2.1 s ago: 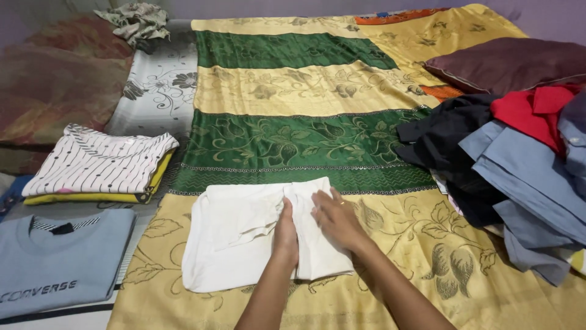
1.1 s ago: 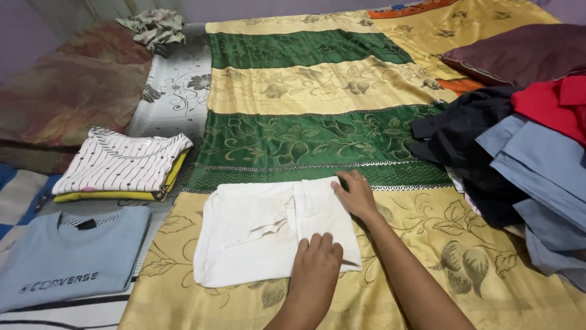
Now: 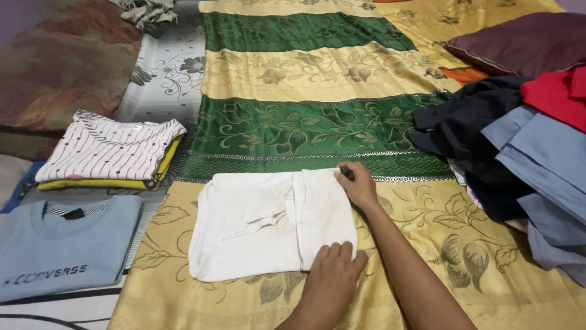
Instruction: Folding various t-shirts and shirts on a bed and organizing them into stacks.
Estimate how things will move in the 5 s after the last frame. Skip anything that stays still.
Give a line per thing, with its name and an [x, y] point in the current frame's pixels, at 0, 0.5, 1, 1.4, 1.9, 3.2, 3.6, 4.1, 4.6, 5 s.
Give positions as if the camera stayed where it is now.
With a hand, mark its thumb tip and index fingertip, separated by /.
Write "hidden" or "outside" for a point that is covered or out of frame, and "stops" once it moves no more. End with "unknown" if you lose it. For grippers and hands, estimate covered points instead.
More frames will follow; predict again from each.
white DOOFU t-shirt: [273, 224] [275, 223] [281, 221] [259, 211] [247, 221] [236, 222] stops
left hand: [347, 277]/[356, 259] [354, 275]/[360, 265] [356, 272]/[364, 266] [289, 249]/[298, 245] [207, 248]/[206, 253] [233, 204]/[223, 191] [237, 206]/[221, 189] [228, 203]/[219, 191] [228, 204]/[223, 196] [230, 205]/[223, 195]
right hand: [335, 175]/[339, 168] [340, 171]/[342, 170] [345, 165]/[346, 157] [314, 137]/[306, 139] [238, 149]/[234, 161] [230, 250]/[229, 225] [247, 202]/[261, 177] [221, 284]/[223, 252] [221, 281]/[223, 273] [221, 287]/[220, 269]

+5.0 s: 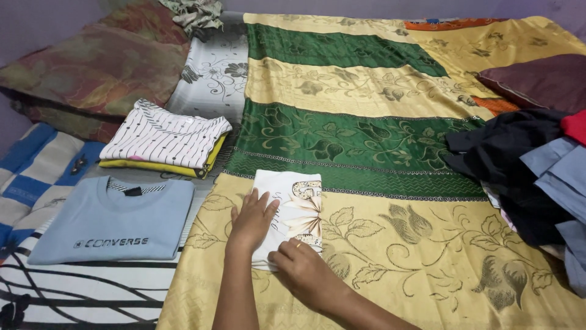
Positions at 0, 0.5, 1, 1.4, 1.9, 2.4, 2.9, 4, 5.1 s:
white DOOFU t-shirt: [286, 220] [286, 223] [286, 222] [289, 215] [316, 196] [303, 221] [309, 216] [150, 204] [131, 212]
left hand: [276, 202]/[267, 193] [295, 204]/[280, 186] [290, 203]/[274, 186] [301, 202]/[289, 204] [265, 182]/[286, 172] [259, 193]/[252, 199] [267, 206]/[255, 198] [51, 210]/[43, 212] [207, 217]/[198, 200]
right hand: [271, 275]/[272, 259] [290, 243]/[298, 213] [303, 230]/[323, 211] [303, 225]/[303, 211] [319, 235]/[315, 223] [333, 236]/[331, 232] [342, 239]/[348, 237] [178, 217]/[194, 202] [275, 229]/[276, 212]

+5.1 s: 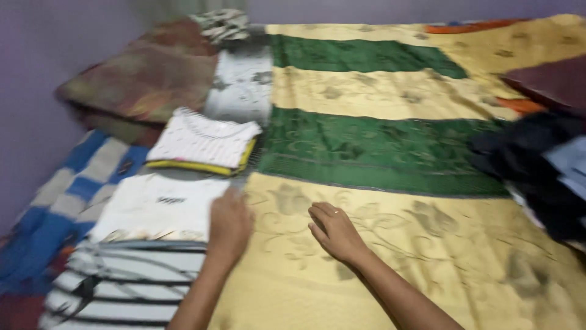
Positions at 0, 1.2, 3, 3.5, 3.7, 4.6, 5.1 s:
red and navy Jordans 23 t-shirt: hidden outside outside [522, 175] [500, 157] [474, 212] [455, 136]
left hand: [250, 211]/[242, 196] [434, 224]/[424, 206] [431, 214]/[421, 194] [523, 144]/[496, 109] [440, 125]/[436, 116] [419, 210]/[408, 170] [316, 47]/[335, 22]
right hand: [312, 224]/[312, 209] outside outside [507, 107]/[574, 72] [522, 95]/[570, 70] [484, 125]/[455, 140] [581, 134]/outside

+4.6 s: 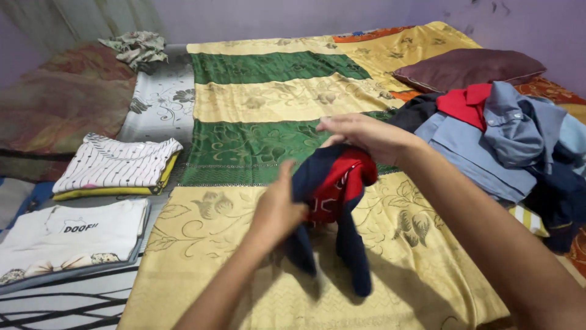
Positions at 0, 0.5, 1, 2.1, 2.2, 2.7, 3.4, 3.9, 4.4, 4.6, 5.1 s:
red and navy Jordans 23 t-shirt: [331, 192] [294, 133] [349, 127] [289, 188] [287, 186] [268, 167] [254, 103] [275, 190] [275, 208] [277, 204] [285, 184]
left hand: [303, 200]/[290, 166] [162, 68]/[177, 46] [155, 57]/[172, 49] [201, 218]/[221, 221] [191, 214]/[211, 215] [121, 135]/[155, 129] [112, 117]/[139, 103] [180, 246]/[196, 247] [164, 278]/[168, 260] [159, 246]/[170, 237] [187, 209]/[184, 210]
right hand: [327, 120]/[318, 136] [393, 119]/[386, 87] [469, 52]/[483, 44] [369, 228]/[360, 203] [379, 215]/[373, 200] [393, 129]/[381, 123] [404, 108]/[400, 99] [381, 222]/[373, 210] [399, 237]/[392, 228] [397, 216]/[393, 215] [376, 189]/[379, 181]

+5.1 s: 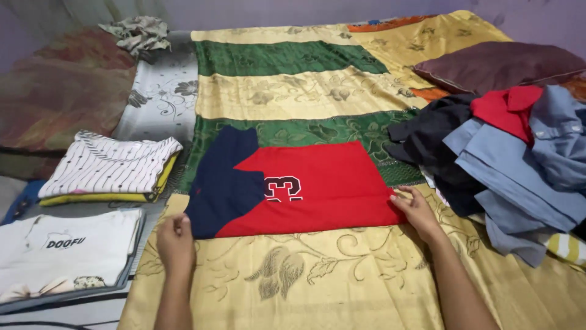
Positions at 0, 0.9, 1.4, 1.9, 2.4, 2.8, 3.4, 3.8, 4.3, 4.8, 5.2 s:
red and navy Jordans 23 t-shirt: [293, 191] [284, 191] [285, 198] stops
left hand: [187, 214]/[183, 215] [179, 216]/[178, 222] [180, 235]/[181, 237] [177, 248]/[179, 249] [177, 251]/[171, 252] [230, 220]/[208, 205] [251, 218]/[229, 204] [257, 198]/[243, 185] [262, 174]/[249, 164] [239, 153]/[232, 141] [247, 142]/[243, 126]
right hand: [393, 197]/[396, 187] [390, 212]/[389, 214] [397, 221]/[395, 213] [401, 226]/[398, 215] [405, 228]/[405, 211] [351, 223]/[351, 202] [355, 203]/[361, 186] [335, 191]/[335, 174] [329, 169]/[330, 154] [352, 148]/[346, 138] [352, 140]/[347, 136]

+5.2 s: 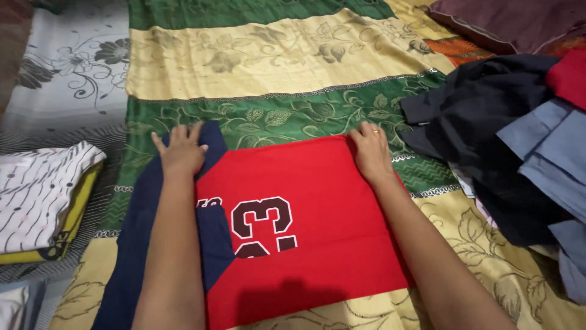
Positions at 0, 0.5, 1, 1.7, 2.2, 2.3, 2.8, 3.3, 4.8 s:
red and navy Jordans 23 t-shirt: [270, 229] [270, 249] [276, 268] [271, 282] [275, 280] [276, 279] [271, 264] [270, 264] [270, 269]
left hand: [207, 148]/[199, 125] [161, 171]/[156, 159] [171, 279]/[166, 254] [181, 326]/[170, 325] [203, 312]/[185, 307] [201, 296]/[187, 281] [157, 279]/[127, 270] [129, 273]/[115, 278] [165, 305]/[148, 275]
right hand: [358, 142]/[352, 136] [378, 164]/[372, 160] [401, 217]/[396, 213] [402, 225]/[400, 223] [407, 225]/[402, 216] [394, 224]/[392, 207] [365, 226]/[375, 195] stops

